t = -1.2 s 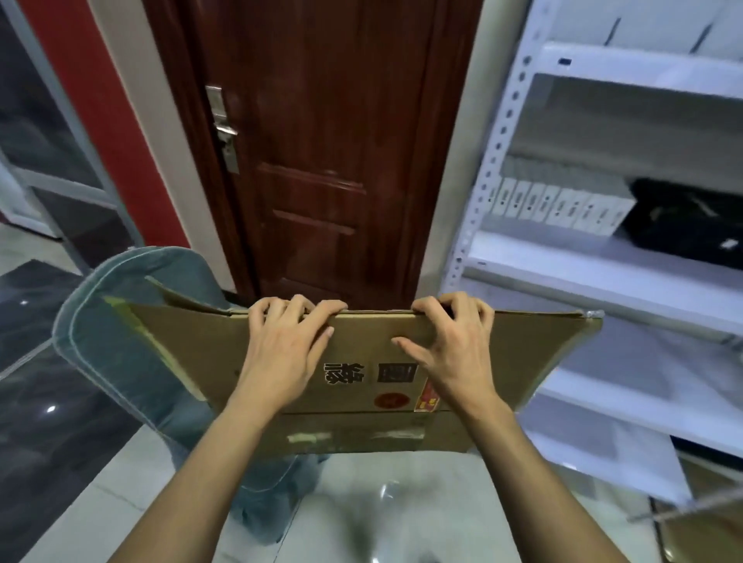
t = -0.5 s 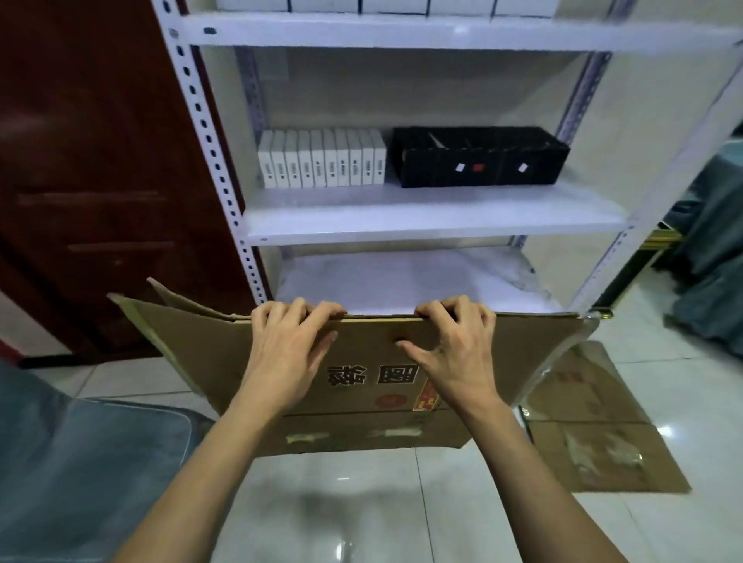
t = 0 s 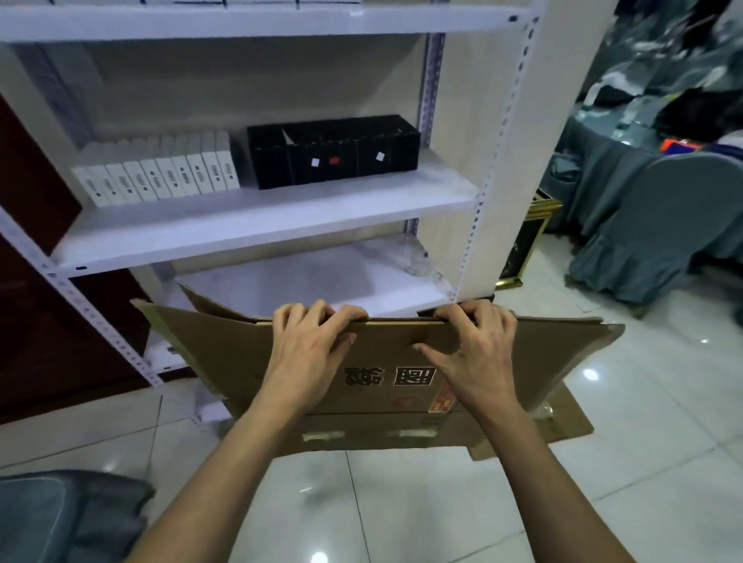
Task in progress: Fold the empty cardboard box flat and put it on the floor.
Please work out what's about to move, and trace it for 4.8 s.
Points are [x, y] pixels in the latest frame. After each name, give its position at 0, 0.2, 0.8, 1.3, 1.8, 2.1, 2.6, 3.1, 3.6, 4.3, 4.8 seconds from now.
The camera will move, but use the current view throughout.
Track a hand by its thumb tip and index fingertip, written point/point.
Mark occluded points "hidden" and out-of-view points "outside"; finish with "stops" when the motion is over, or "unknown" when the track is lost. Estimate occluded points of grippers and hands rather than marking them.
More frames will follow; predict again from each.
flattened brown cardboard box with Chinese characters and red label: [377, 381] [421, 376] [501, 345] [571, 340] [628, 345] [615, 336] [594, 344] [586, 390] [550, 378] [520, 368] [520, 368]
left hand: [349, 330]/[359, 312] [410, 319]/[419, 303] [515, 281]/[523, 269] [615, 281]/[620, 266] [681, 289]/[678, 278] [653, 282]/[644, 278] [625, 293]/[618, 295] [605, 332]/[600, 333] [548, 318]/[544, 320] [511, 316]/[506, 304] [525, 336]/[520, 331]
right hand: [418, 346]/[440, 317] [471, 341]/[493, 313] [563, 305]/[584, 281] [659, 300]/[677, 277] [718, 302]/[732, 282] [696, 291]/[705, 275] [659, 301]/[661, 290] [637, 335]/[634, 330] [572, 321]/[570, 315] [536, 307]/[533, 300] [549, 332]/[543, 327]

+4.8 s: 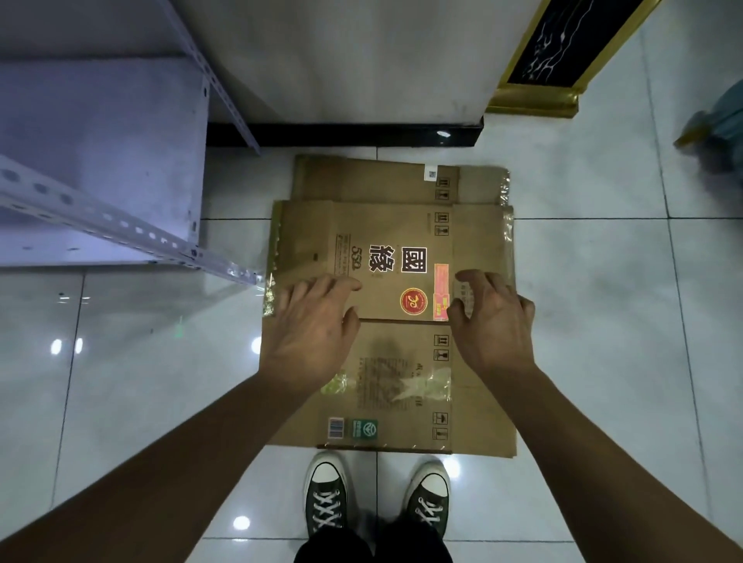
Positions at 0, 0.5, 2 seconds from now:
flattened brown cardboard box with Chinese characters and red label: [390, 323] [390, 323] [390, 291]
left hand: [353, 303]/[358, 275] [366, 368]/[370, 334] [343, 408]/[358, 378]
right hand: [458, 300]/[461, 274] [473, 342]/[474, 309] [415, 411]/[415, 374]

